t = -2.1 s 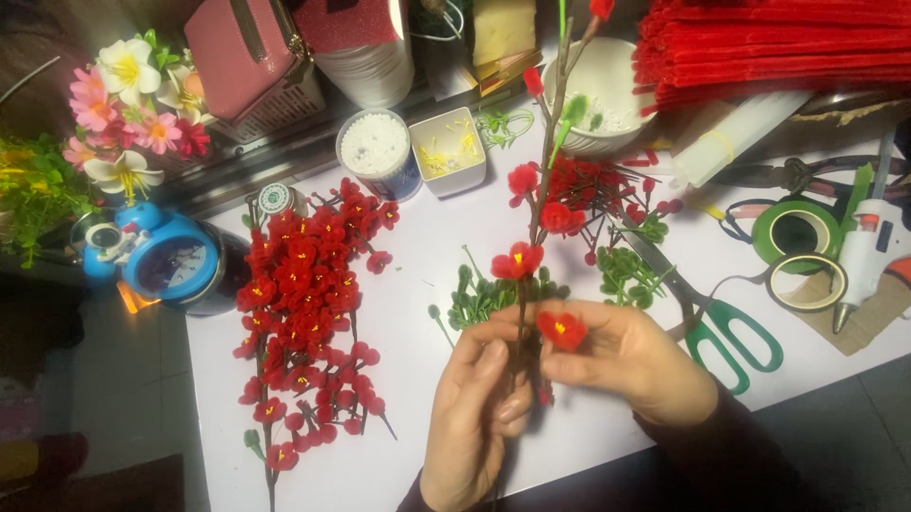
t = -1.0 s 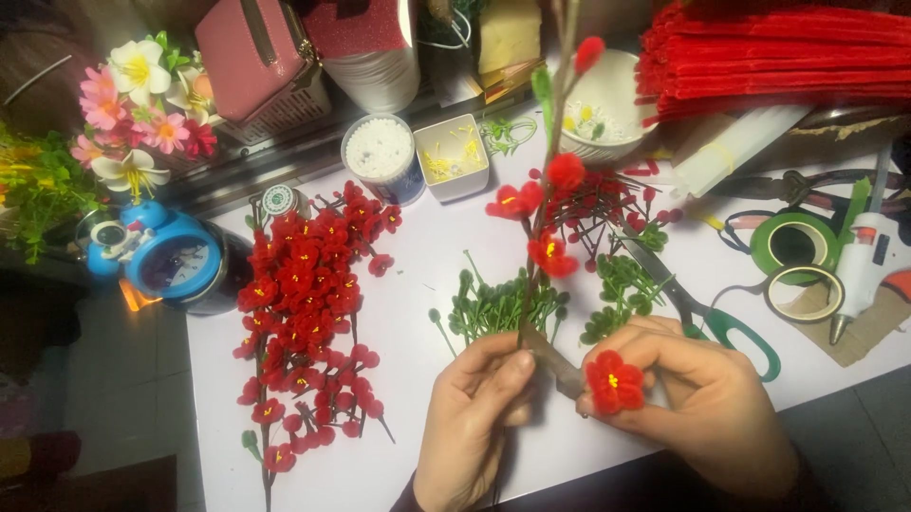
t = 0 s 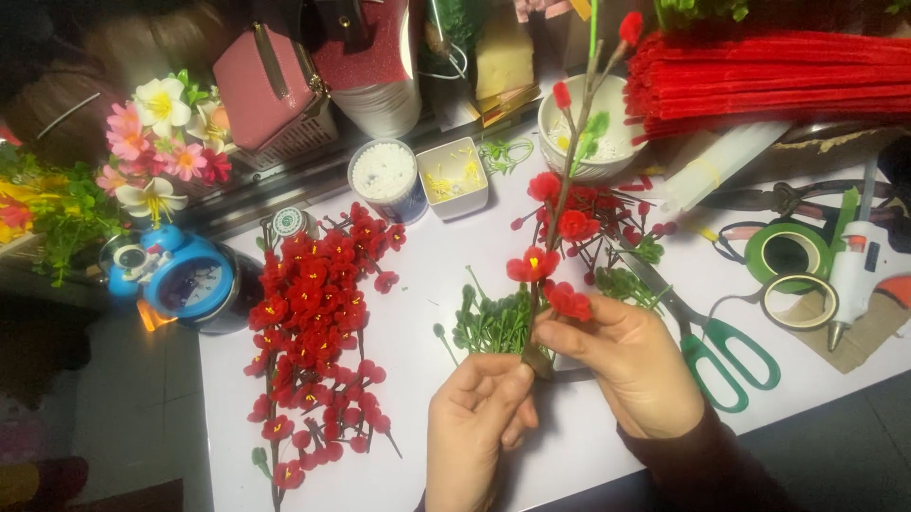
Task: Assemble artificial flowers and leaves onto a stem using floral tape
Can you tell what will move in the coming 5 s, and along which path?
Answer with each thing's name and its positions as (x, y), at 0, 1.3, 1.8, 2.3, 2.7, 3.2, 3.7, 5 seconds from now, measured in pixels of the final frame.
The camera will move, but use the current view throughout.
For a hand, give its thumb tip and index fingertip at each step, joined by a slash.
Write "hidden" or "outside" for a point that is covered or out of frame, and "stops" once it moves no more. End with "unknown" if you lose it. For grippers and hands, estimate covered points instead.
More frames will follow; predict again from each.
brown stem with red blossoms and buds: (554, 228) (546, 226) (600, 226) (610, 217) (635, 229) (627, 242) (606, 225) (619, 229)
red flower with yellow center: (567, 302) (549, 310) (558, 302) (552, 308) (575, 296) (567, 312) (587, 301) (594, 322)
left hand: (523, 371)/(525, 372) (522, 373)/(528, 377) (531, 361)/(545, 360) (534, 369)/(544, 395) (546, 361)/(548, 354) (539, 374)/(546, 403) (543, 362)/(542, 366) (551, 371)/(532, 360)
right hand: (547, 333)/(543, 313) (541, 367)/(535, 352) (544, 353)/(533, 321) (550, 368)/(535, 348) (561, 348)/(559, 342) (561, 378)/(546, 357) (552, 352)/(553, 342) (565, 369)/(555, 347)

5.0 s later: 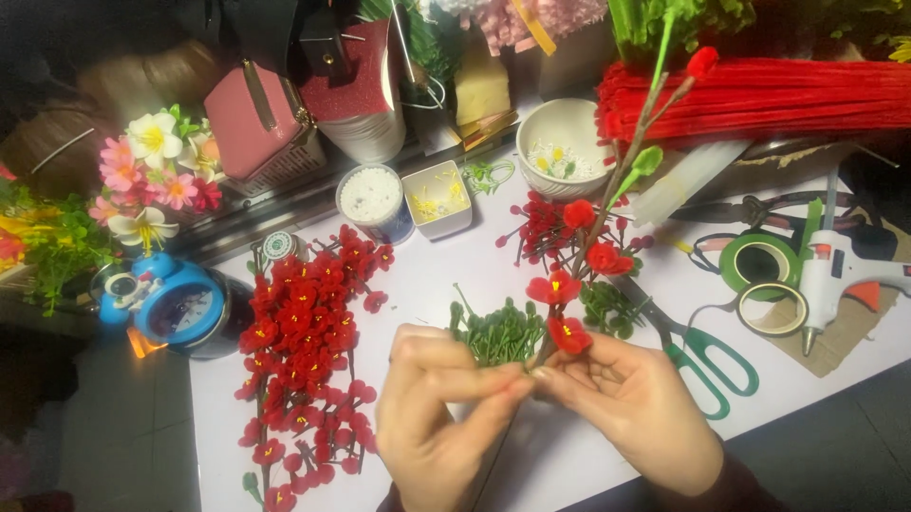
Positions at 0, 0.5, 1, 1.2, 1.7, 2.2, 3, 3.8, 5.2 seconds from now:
brown stem with red blossoms and buds: (588, 245) (583, 248) (579, 253) (573, 253) (582, 243) (610, 241) (607, 238) (618, 228) (603, 234)
red flower with yellow center: (568, 334) (567, 335) (561, 342) (557, 346) (564, 331) (564, 291) (567, 272) (580, 267) (602, 274)
brown floral tape strip: hidden hidden hidden hidden hidden (551, 385) (560, 390) (571, 381) (568, 385)
left hand: (524, 382)/(506, 372) (462, 349)/(463, 385) (474, 326)/(444, 269) (531, 345)/(508, 271) (502, 330)/(495, 280) (527, 380)/(525, 386) (534, 380)/(532, 389) (548, 383)/(549, 393) (546, 387)/(549, 399)
right hand: (546, 381)/(536, 360) (535, 383)/(529, 366) (532, 388)/(528, 375) (528, 396)/(516, 353) (535, 381)/(529, 363) (543, 361)/(548, 348) (566, 358)/(562, 337) (572, 362)/(570, 351) (567, 369)/(564, 357)

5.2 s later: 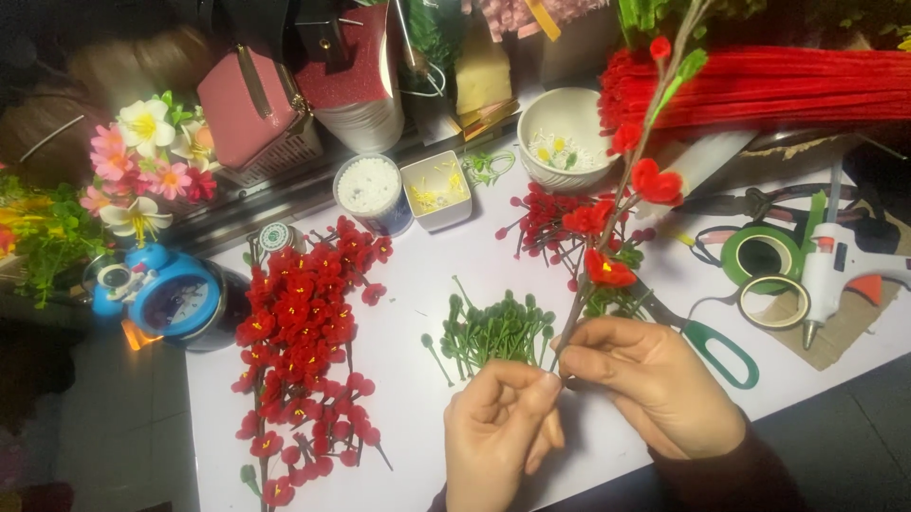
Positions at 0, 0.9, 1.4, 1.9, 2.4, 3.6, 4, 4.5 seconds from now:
brown stem with red blossoms and buds: (609, 228) (639, 206) (628, 210) (580, 213) (541, 210) (567, 226) (560, 233) (544, 244)
red flower with yellow center: (608, 269) (598, 271) (584, 270) (550, 262) (512, 274) (538, 282) (534, 282) (522, 289)
green leaf sprig: hidden hidden hidden hidden hidden (577, 288) (551, 303) (534, 327)
brown floral tape strip: (572, 381) hidden hidden (547, 355) (575, 398) (578, 389) (561, 376) (542, 382)
left hand: (551, 383)/(554, 395) (548, 375)/(561, 384) (545, 367)/(549, 331) (527, 370)/(532, 334) (499, 369)/(503, 338) (516, 373)/(523, 346) (515, 377)/(521, 347) (502, 380)/(507, 371)
right hand: (571, 364)/(568, 353) (576, 364)/(577, 358) (566, 363)/(573, 356) (566, 372)/(563, 360) (651, 379)/(632, 385) (585, 322)/(589, 291) (543, 328)/(539, 320) (532, 354)/(531, 349)

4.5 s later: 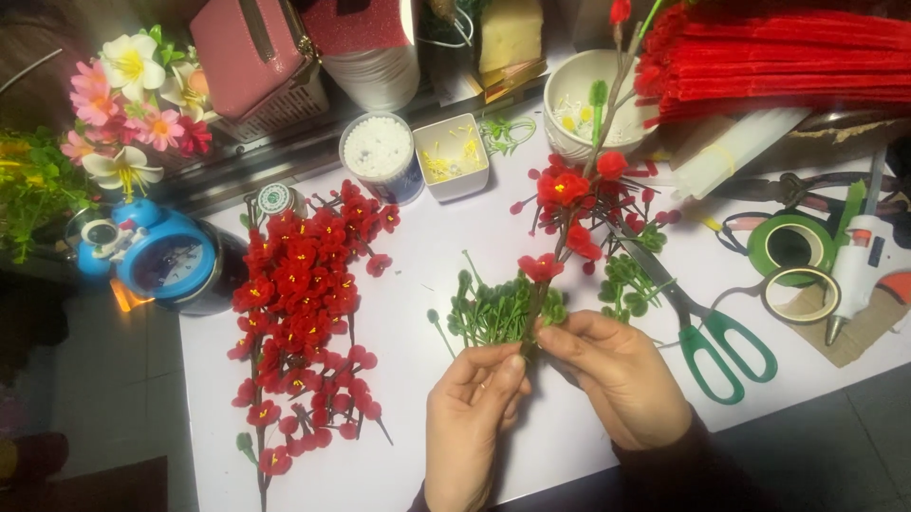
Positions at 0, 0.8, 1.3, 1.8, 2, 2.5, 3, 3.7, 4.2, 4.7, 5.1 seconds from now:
brown stem with red blossoms and buds: (569, 220) (567, 225) (576, 218) (597, 216) (588, 217) (577, 219) (599, 219) (646, 223) (680, 211) (644, 222) (688, 210)
red flower with yellow center: (541, 267) (537, 274) (543, 277) (555, 280) (553, 279) (545, 275) (556, 284) (604, 282) (654, 270) (611, 265) (656, 244)
green leaf sprig: (551, 309) (544, 318) (542, 314) (552, 324) (550, 321) (543, 317) (569, 337) (575, 329) (603, 299) (617, 300) (633, 288)
brown floral tape strip: (558, 367) hidden hidden hidden hidden hidden hidden hidden hidden hidden (606, 380)
left hand: (516, 363)/(521, 353) (517, 370)/(519, 372) (517, 368)/(519, 374) (526, 373)/(528, 376) (523, 372)/(527, 374) (521, 370)/(526, 375) (535, 383)/(549, 393) (534, 374)/(545, 386) (582, 375)/(570, 355) (571, 376)/(582, 388) (571, 364)/(566, 376)
right hand: (547, 337)/(546, 331) (535, 369)/(539, 355) (543, 365)/(536, 350) (542, 362)/(546, 354) (549, 357)/(546, 357) (543, 355)/(540, 355) (555, 384)/(545, 346) (559, 375)/(547, 349) (586, 350)/(587, 338) (592, 364)/(587, 359) (591, 339)/(585, 327)

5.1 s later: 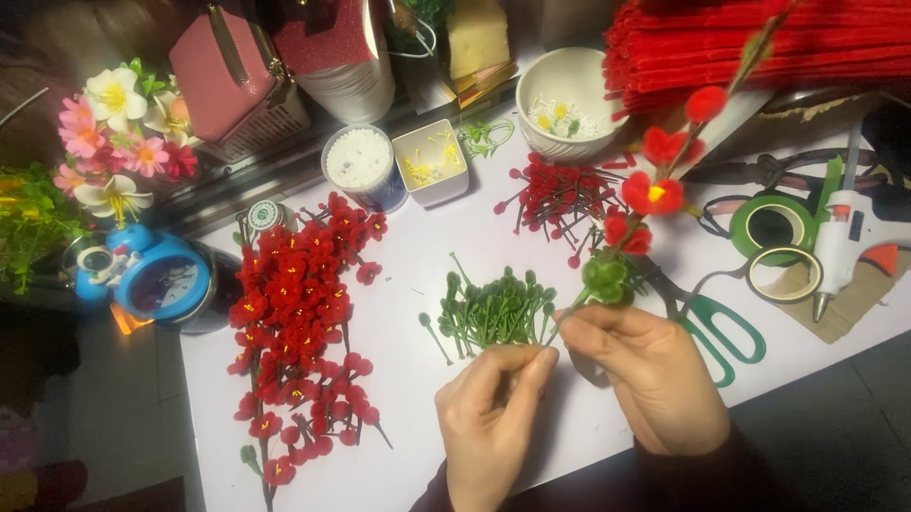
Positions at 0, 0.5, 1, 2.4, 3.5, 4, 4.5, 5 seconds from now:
brown stem with red blossoms and buds: (652, 199) (646, 194) (618, 195) (599, 203) (593, 183) (580, 194) stops
red flower with yellow center: (625, 235) (626, 249) (610, 254) (555, 271) (551, 249) (569, 246) (578, 253) (553, 241)
green leaf sprig: (606, 279) (589, 278) (580, 295) (535, 303) (542, 304) (552, 292) (540, 293) (544, 280)
left hand: (547, 357)/(544, 369) (549, 361)/(541, 365) (533, 372)/(552, 388) (516, 361)/(518, 356) (504, 384)/(500, 390) (523, 371)/(522, 372) (512, 365)/(516, 369) (524, 359)/(525, 357)
right hand: (573, 332)/(567, 321) (563, 334)/(566, 325) (553, 359)/(550, 356) (532, 376)/(534, 383) (532, 362)/(530, 356) (535, 353)/(531, 340) (533, 352)/(528, 349) (534, 347)/(536, 333)

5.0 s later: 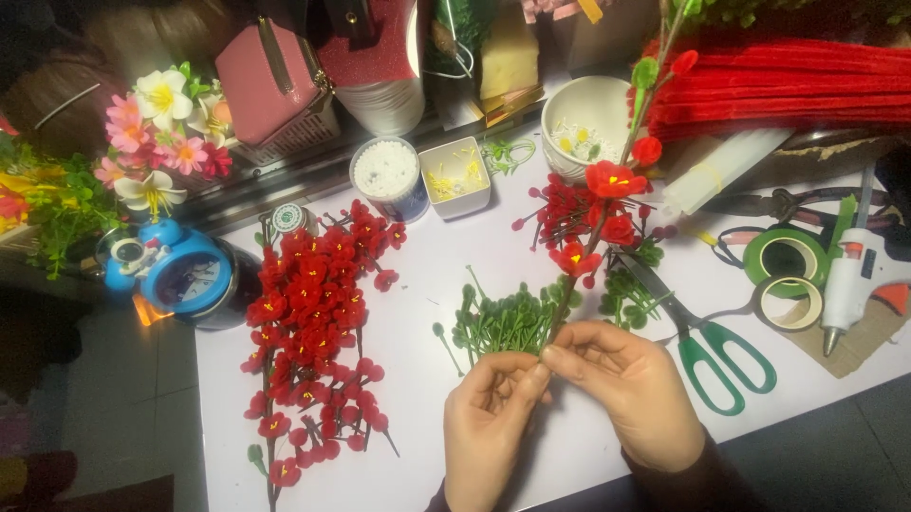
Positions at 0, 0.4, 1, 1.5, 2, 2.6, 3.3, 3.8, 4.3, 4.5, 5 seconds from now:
brown stem with red blossoms and buds: (604, 216) (596, 219) (598, 220) (585, 219) (601, 217) (618, 214) (602, 208) (512, 233) (528, 217) (567, 232) (560, 243)
red flower with yellow center: (575, 259) (568, 263) (595, 260) (565, 248) (603, 256) (606, 268) (591, 270) (512, 284) (520, 289) (549, 302) (552, 307)
green leaf sprig: (564, 296) (574, 309) (562, 300) (561, 291) (572, 293) (566, 300) (557, 295) (496, 319) (503, 321) (514, 326) (519, 330)
brown floral tape strip: hidden hidden hidden hidden hidden hidden (567, 366) (521, 370) (539, 374) (551, 370) (551, 373)
left hand: (542, 372)/(543, 371) (537, 383)/(552, 386) (540, 380)/(545, 390) (540, 378)/(556, 383) (533, 376)/(543, 389) (533, 378)/(542, 345) (527, 378)/(532, 349) (473, 392)/(477, 359) (474, 393)/(478, 362) (491, 400)/(499, 375) (498, 407)/(507, 381)
right hand: (551, 361)/(553, 348) (556, 374)/(549, 366) (550, 361)/(548, 349) (554, 365)/(548, 358) (550, 366)/(540, 362) (550, 369)/(544, 364) (550, 328)/(544, 274) (553, 347)/(540, 323) (600, 352)/(588, 322) (594, 282)/(573, 260) (570, 258)/(558, 244)

